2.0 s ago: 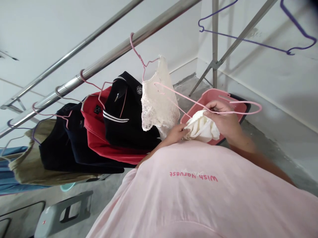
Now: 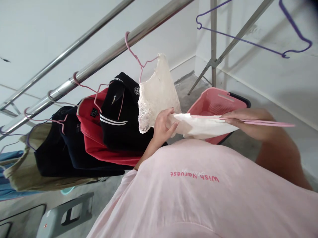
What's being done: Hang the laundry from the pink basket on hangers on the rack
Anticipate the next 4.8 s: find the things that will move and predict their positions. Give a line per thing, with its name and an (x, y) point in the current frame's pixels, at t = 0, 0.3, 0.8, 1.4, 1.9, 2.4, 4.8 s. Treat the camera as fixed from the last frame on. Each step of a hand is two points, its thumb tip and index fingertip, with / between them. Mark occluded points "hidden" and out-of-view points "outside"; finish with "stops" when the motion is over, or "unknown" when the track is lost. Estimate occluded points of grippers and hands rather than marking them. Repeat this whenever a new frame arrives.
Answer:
pink clothes hanger: (226, 120) (224, 117) (190, 70) (171, 63) (213, 106) (212, 106) (245, 22)
white underwear: (203, 126) (206, 130) (216, 96) (190, 88) (202, 114) (209, 124) (244, 95)
left hand: (180, 124)/(176, 111) (184, 126)/(181, 125) (143, 114)/(149, 114) (145, 116)/(152, 108) (188, 132)/(187, 132) (162, 124)/(166, 124) (167, 133)/(171, 131)
right hand: (224, 120)/(219, 120) (224, 118)/(227, 114) (266, 102)/(304, 76) (235, 111)/(231, 109) (187, 130)/(183, 131) (246, 105)/(248, 99) outside/(273, 71)

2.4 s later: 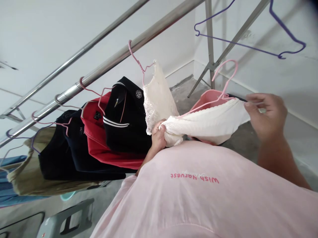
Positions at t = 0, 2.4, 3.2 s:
pink clothes hanger: (211, 106) (234, 29) (183, 71)
white underwear: (209, 124) (239, 93) (187, 100)
left hand: (163, 125)/(167, 125) (168, 133)/(172, 132) (169, 139)/(171, 138)
right hand: (244, 104)/(245, 98) (312, 87)/(264, 71) (192, 98)/(193, 95)

